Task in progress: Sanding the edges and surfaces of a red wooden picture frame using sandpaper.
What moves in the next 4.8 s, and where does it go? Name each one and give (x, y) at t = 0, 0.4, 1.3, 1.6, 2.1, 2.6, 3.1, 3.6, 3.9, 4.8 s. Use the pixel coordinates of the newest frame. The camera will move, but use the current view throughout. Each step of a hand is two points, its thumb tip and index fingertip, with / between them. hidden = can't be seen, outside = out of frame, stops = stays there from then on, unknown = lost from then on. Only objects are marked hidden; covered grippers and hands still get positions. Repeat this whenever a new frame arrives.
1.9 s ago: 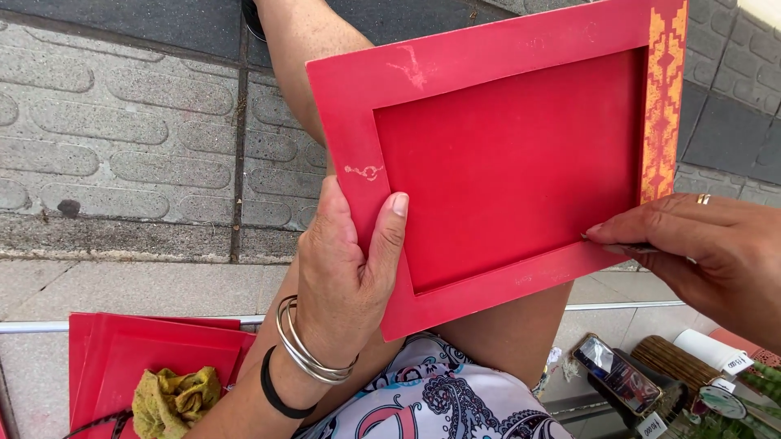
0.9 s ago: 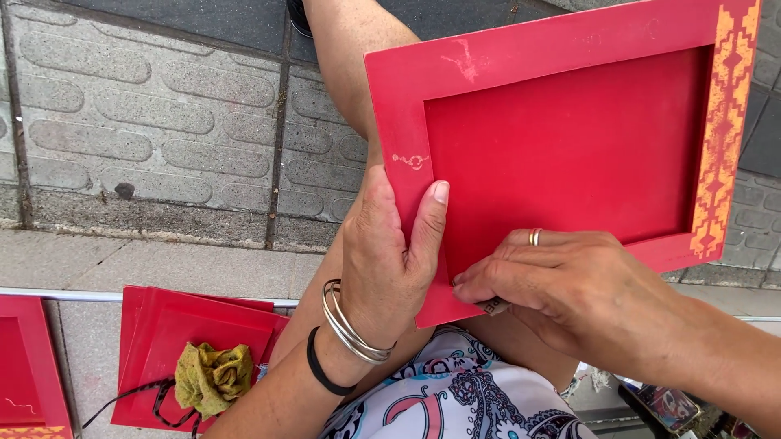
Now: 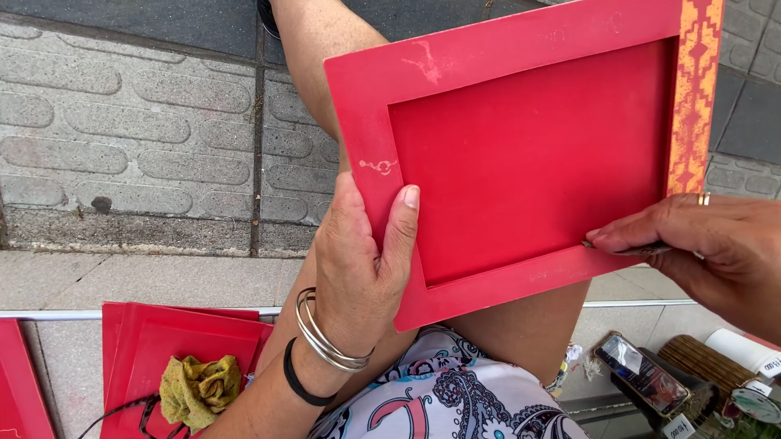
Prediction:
red picture frame with orange pattern: (532, 159) (539, 148) (516, 162) (504, 175) (522, 177) (530, 164) (525, 158) (518, 157) stops
small piece of sandpaper: (635, 249) (656, 253) (617, 261) (685, 241) (755, 253) (599, 276) (632, 215) (634, 203) (643, 197) (597, 251)
left hand: (409, 197)/(393, 173) (423, 218)/(404, 182) (478, 336)/(477, 317) (481, 349)/(482, 338) (495, 348)/(500, 336) (504, 330)/(504, 331) (494, 320)/(496, 330) (487, 320)/(488, 334) stops
right hand: (641, 264)/(607, 248) (645, 239)/(645, 237) (632, 277)/(634, 265) (715, 247)/(715, 227) (737, 268)/outside (604, 307)/(599, 282) (615, 259)/(610, 239) (605, 256)/(604, 241) (621, 246)/(615, 228) (606, 260)/(606, 245)

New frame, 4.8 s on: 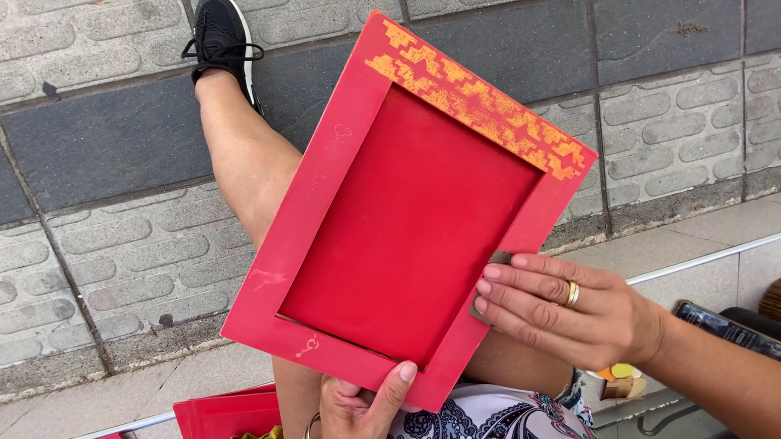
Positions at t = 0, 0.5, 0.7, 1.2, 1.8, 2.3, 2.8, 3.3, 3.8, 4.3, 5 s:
red picture frame with orange pattern: (411, 223) (410, 223) (408, 222) (403, 225) (399, 228) (400, 224) (405, 227) (409, 232) (406, 222) (407, 225) (413, 192)
small piece of sandpaper: (491, 288) (489, 279) (531, 212) (492, 315) (525, 254) (532, 253) (549, 229) (562, 228) (500, 272) (517, 247) (547, 219)
left hand: (405, 374)/(409, 384) (403, 373)/(407, 382) (404, 375)/(407, 384) (404, 374)/(407, 385) (402, 376)/(407, 385) (400, 376)/(402, 384) (401, 375)/(401, 384) (401, 376)/(404, 386) (405, 371)/(408, 381) (404, 374)/(407, 384) (417, 353)/(417, 371)
right hand: (506, 292)/(493, 282) (501, 292)/(483, 284) (507, 281)/(491, 273) (511, 311)/(497, 306) (526, 275)/(516, 270) (544, 252)/(534, 244) (552, 233)/(548, 226) (552, 240)/(547, 235) (517, 268)/(499, 263) (530, 242)/(516, 235) (520, 280)/(505, 275)

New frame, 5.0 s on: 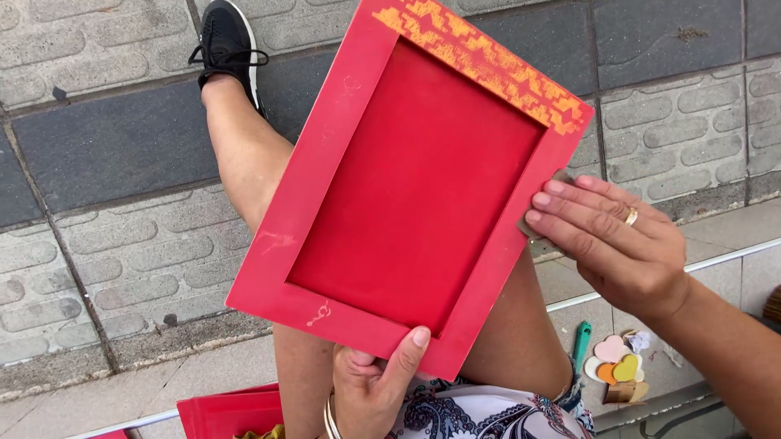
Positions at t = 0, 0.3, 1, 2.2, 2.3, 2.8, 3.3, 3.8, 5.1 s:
small piece of sandpaper: (545, 207) (542, 214) (492, 298) (493, 260) (508, 229) (505, 262) (493, 299) (604, 111) (529, 300)
left hand: (418, 340)/(418, 358) (416, 340)/(418, 357) (415, 340)/(418, 354) (420, 338)/(424, 352) (421, 340)/(424, 355) (420, 336)/(425, 344) (419, 336)/(423, 344) (459, 341)/(464, 337) (487, 304)/(497, 293)
right hand: (520, 269)/(505, 263) (517, 282)/(504, 273) (514, 300)/(497, 290) (497, 300)/(475, 287) (492, 301)/(472, 287) (501, 307)/(483, 299) (505, 302)/(492, 297) (598, 118)/(610, 84) (565, 322)/(561, 306)

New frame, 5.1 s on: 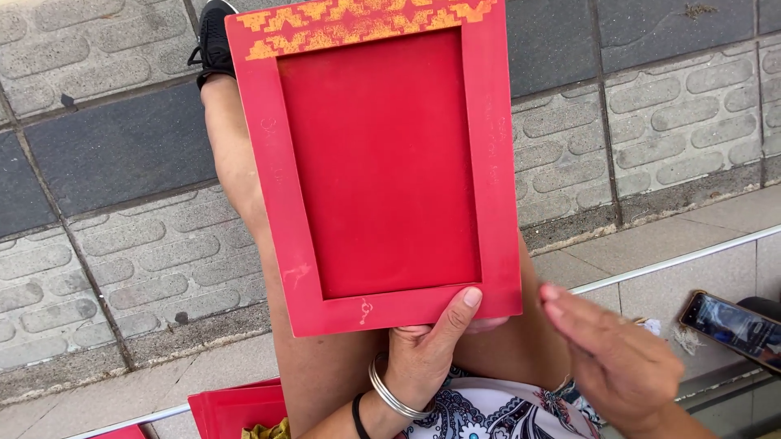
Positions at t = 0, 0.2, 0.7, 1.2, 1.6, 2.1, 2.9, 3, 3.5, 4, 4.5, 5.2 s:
red picture frame with orange pattern: (384, 168) (405, 157) (404, 154) (407, 158) (409, 158) (409, 158) (406, 157) (410, 156) (412, 148) (412, 147) (412, 142) (387, 159)
small piece of sandpaper: (512, 295) (504, 319) (486, 292) (503, 256) (480, 304) (482, 303) (517, 228) (477, 306) (517, 235) (486, 297) (488, 302) (537, 204)
left hand: (469, 300)/(481, 288) (449, 303)/(452, 309) (429, 306)/(436, 290) (426, 308)/(433, 300) (427, 309)/(436, 302) (425, 310)/(434, 302) (426, 310)/(436, 305) (426, 309)/(435, 306) (429, 308)/(440, 311) (439, 304)/(446, 313) (439, 301)/(447, 302) (485, 304)/(504, 285)
right hand: (553, 317)/(547, 300) (515, 347)/(501, 333) (487, 340)/(465, 329) (498, 311)/(478, 305) (500, 326)/(479, 319) (495, 323)/(477, 319) (499, 309)/(480, 300) (490, 324)/(471, 320) (503, 297)/(486, 293) (506, 317)/(485, 311) (505, 339)/(482, 330) (549, 217)/(550, 191)

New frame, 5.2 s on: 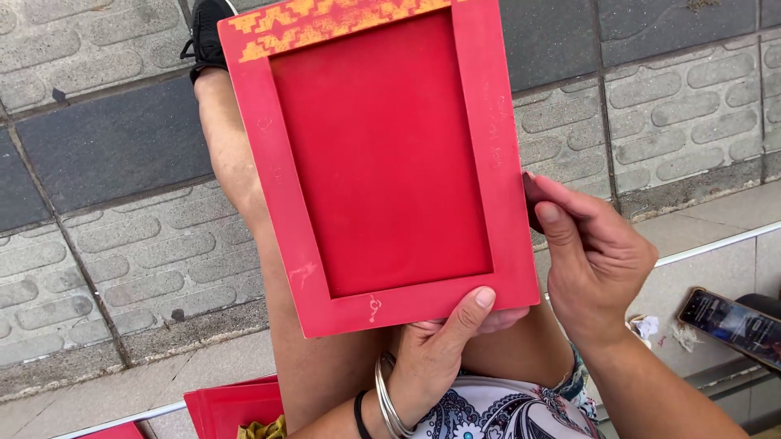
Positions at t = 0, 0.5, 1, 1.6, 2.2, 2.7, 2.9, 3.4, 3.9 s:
red picture frame with orange pattern: (384, 159) (377, 161) (370, 155) (378, 160) (368, 178) (372, 170) (375, 175) (406, 162) (412, 167)
small piece of sandpaper: (535, 201) (526, 220) (550, 290) (566, 266) (575, 247) (571, 258) (581, 254) (580, 243) (528, 290)
left hand: (483, 302)/(503, 283) (479, 294)/(496, 277) (473, 288)/(490, 275) (402, 313)/(413, 283) (382, 317)/(391, 297) (394, 317)/(398, 302) (411, 312)/(418, 299) (441, 305)/(438, 290) (449, 304)/(445, 294)
right hand: (547, 214)/(547, 188) (531, 228)/(537, 206) (562, 297)/(562, 274) (553, 265)/(551, 229) (576, 245)/(557, 221) (580, 259)/(558, 240) (586, 254)/(563, 235) (592, 240)/(573, 222) (523, 299)/(504, 281)

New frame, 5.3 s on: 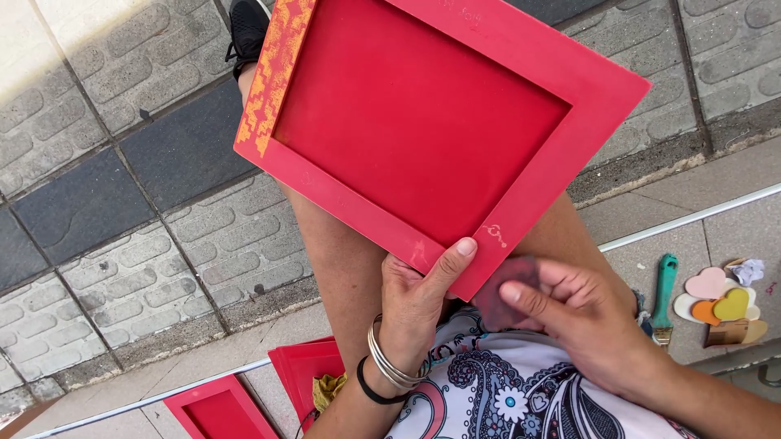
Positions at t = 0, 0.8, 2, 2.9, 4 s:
red picture frame with orange pattern: (409, 117) (395, 125) (385, 129) (387, 123) (382, 130)
small piece of sandpaper: (504, 291) (558, 225) (604, 147) (602, 121) (574, 164)
left hand: (463, 251)/(460, 246) (450, 258)/(449, 254) (448, 258)/(455, 255) (454, 260)/(458, 264) (450, 262)/(455, 262)
right hand: (519, 286)/(493, 272) (577, 204)/(552, 187) (575, 188)/(556, 181) (570, 179)/(540, 173) (592, 167)/(564, 161)

